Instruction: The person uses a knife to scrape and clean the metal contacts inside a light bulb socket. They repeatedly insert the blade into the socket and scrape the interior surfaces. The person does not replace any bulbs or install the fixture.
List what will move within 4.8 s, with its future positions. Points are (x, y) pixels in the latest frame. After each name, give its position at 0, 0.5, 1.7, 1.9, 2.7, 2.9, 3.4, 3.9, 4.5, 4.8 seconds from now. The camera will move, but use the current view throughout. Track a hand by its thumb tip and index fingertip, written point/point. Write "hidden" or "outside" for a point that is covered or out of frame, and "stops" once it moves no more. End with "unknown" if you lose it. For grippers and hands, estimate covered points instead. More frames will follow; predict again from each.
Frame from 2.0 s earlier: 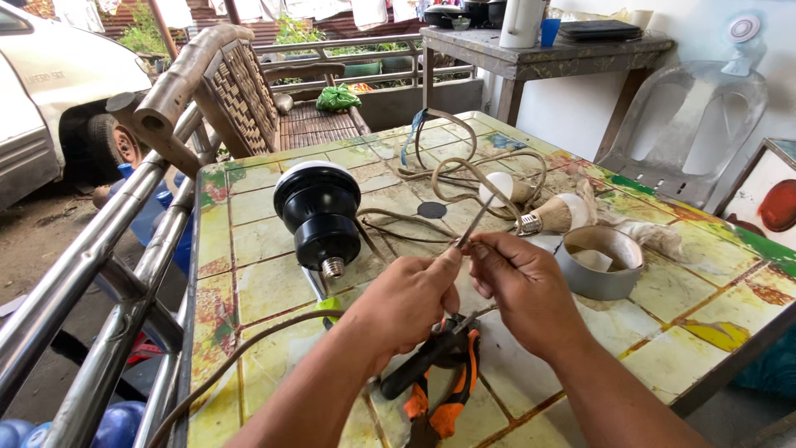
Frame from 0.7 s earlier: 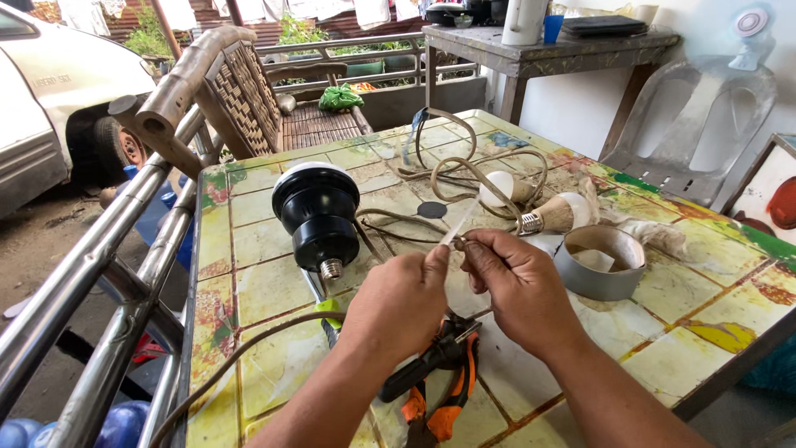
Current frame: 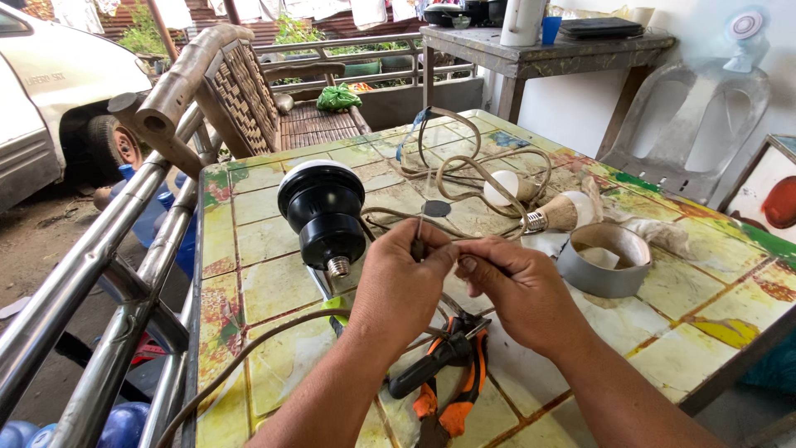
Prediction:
steel knife with dark handle: (419, 230) (438, 206) (471, 240) (474, 236) (481, 241) stops
short piece of electrical wire: (455, 253) (462, 241) (460, 235) stops
left hand: (453, 249)/(448, 258) (446, 249)/(429, 251) (459, 264)/(444, 275) (458, 262)/(441, 277) (461, 268)/(444, 278) stops
right hand: (466, 267)/(452, 253) (471, 258)/(458, 250) (475, 249)/(456, 248) (473, 249)/(455, 254) (480, 254)/(461, 256) (479, 254)/(459, 252) (483, 254)/(462, 240) (480, 256)/(459, 244) stops

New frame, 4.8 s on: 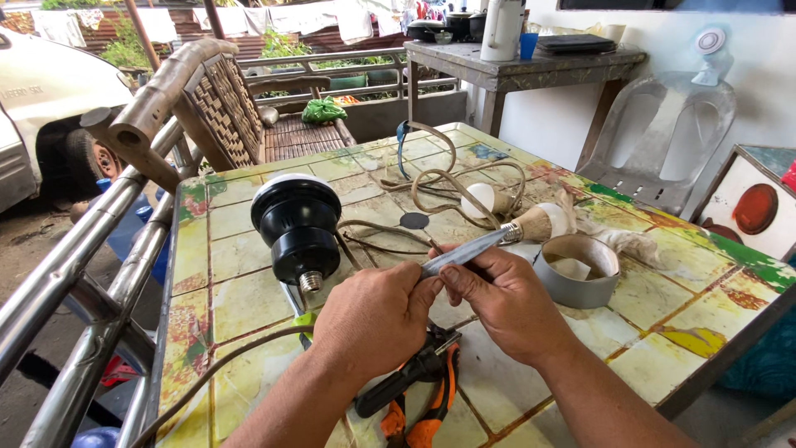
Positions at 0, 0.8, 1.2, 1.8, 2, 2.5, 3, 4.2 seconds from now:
steel knife with dark handle: (454, 258) (455, 256) (455, 256) (432, 247) (458, 261) stops
left hand: (438, 284)/(417, 297) (438, 281)/(412, 297) (439, 283)/(414, 300) (419, 270)/(402, 289) (445, 284)/(422, 298) (446, 284)/(423, 301) (443, 284)/(421, 297) (442, 286)/(415, 301)
right hand: (446, 272)/(432, 259) (445, 269)/(437, 269) (445, 269)/(443, 279) (472, 255)/(452, 249) (472, 257)/(450, 250) (466, 266)/(446, 250) (463, 276)/(444, 256) (452, 273)/(441, 276)

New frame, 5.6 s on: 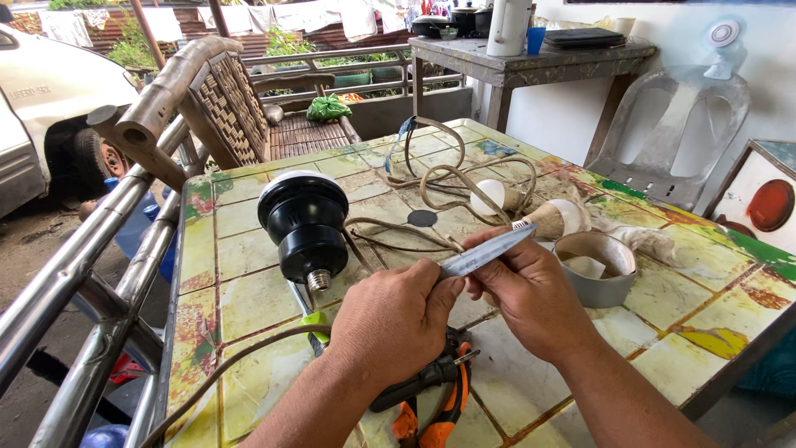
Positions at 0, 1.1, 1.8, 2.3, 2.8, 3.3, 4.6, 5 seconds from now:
steel knife with dark handle: (473, 259) (472, 258) (471, 256) (470, 257) (445, 244) (472, 256) stops
left hand: (458, 282)/(433, 298) (456, 284)/(432, 297) (456, 282)/(431, 298) (457, 281)/(431, 298) (430, 269)/(415, 293) (455, 283)/(432, 301) stops
right hand: (474, 258)/(462, 251) (482, 252)/(460, 250) (475, 269)/(466, 253) (472, 270)/(474, 268) (478, 256)/(467, 253) (480, 271)/(463, 249) stops

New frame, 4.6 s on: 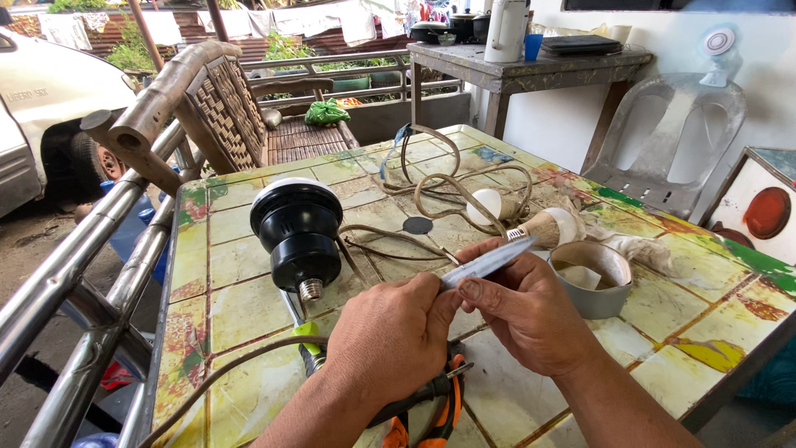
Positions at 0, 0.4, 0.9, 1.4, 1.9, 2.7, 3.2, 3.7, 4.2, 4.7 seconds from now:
steel knife with dark handle: (475, 269) (472, 268) (468, 265) (403, 228) (428, 230) (470, 269) (465, 265) (379, 241) (474, 268) (471, 269)
short piece of electrical wire: (454, 260) (454, 259) (453, 255) (442, 271) (444, 268) (449, 261) (455, 269) (456, 262) (464, 252) (454, 259)
left hand: (456, 297)/(431, 312) (452, 294)/(429, 311) (451, 293)/(427, 304) (432, 275)/(432, 278) (434, 277)/(422, 284) (455, 293)/(429, 308) (452, 285)/(423, 304) (387, 241)/(389, 243) (462, 292)/(433, 307) (456, 292)/(427, 307)
right hand: (475, 281)/(462, 259) (481, 270)/(464, 257) (478, 274)/(463, 255) (455, 278)/(442, 273) (455, 280)/(442, 278) (472, 271)/(456, 268) (471, 269)/(462, 276) (481, 270)/(465, 268) (492, 265)/(476, 261) (479, 273)/(470, 270)

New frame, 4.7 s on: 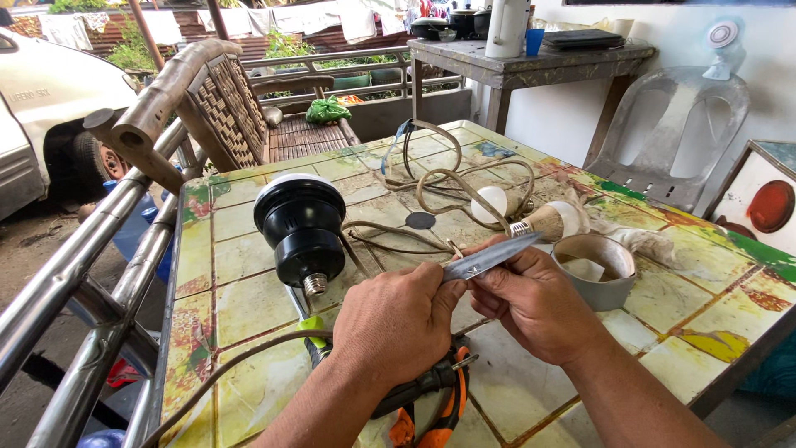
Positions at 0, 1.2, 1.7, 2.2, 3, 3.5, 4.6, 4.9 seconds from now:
steel knife with dark handle: (475, 263) (465, 259) (468, 259) (466, 259) (455, 260) (453, 260) (370, 227) (471, 253)
left hand: (460, 286)/(431, 301) (449, 278)/(422, 294) (455, 283)/(427, 300) (453, 282)/(427, 297) (444, 283)/(421, 294) (441, 286)/(420, 300) (373, 236)/(371, 255) (454, 278)/(431, 294)
right hand: (483, 267)/(473, 264) (476, 267)/(467, 271) (476, 265)/(467, 268) (470, 267)/(459, 277) (469, 269)/(460, 274) (479, 264)/(468, 265) (490, 262)/(473, 254) (488, 257)/(474, 256)

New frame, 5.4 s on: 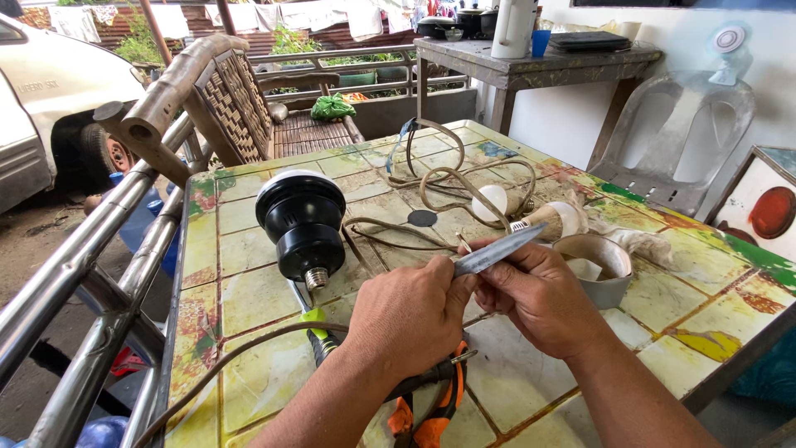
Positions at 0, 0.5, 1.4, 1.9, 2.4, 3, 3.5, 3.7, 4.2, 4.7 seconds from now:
steel knife with dark handle: (485, 256) (474, 244) (392, 217) (430, 224) (472, 260) (470, 260) (465, 260) (341, 216) (479, 262) (478, 267)
short piece of electrical wire: (466, 246) (471, 259) (440, 269) (450, 263) (467, 277) (463, 275) (461, 272) (469, 272) (470, 276) (466, 283)
left hand: (471, 281)/(439, 293) (463, 274)/(444, 277) (427, 247)/(427, 259) (436, 262)/(418, 276) (454, 293)/(431, 297) (450, 290)/(434, 298) (445, 287)/(434, 291) (354, 226)/(356, 245) (462, 288)/(436, 303) (452, 295)/(441, 307)
right hand: (491, 263)/(471, 252) (487, 264)/(466, 259) (457, 281)/(439, 282) (460, 276)/(450, 281) (466, 274)/(455, 284) (463, 277)/(453, 284) (461, 279)/(456, 287) (472, 281)/(460, 275) (477, 281)/(464, 283) (479, 276)/(457, 287)

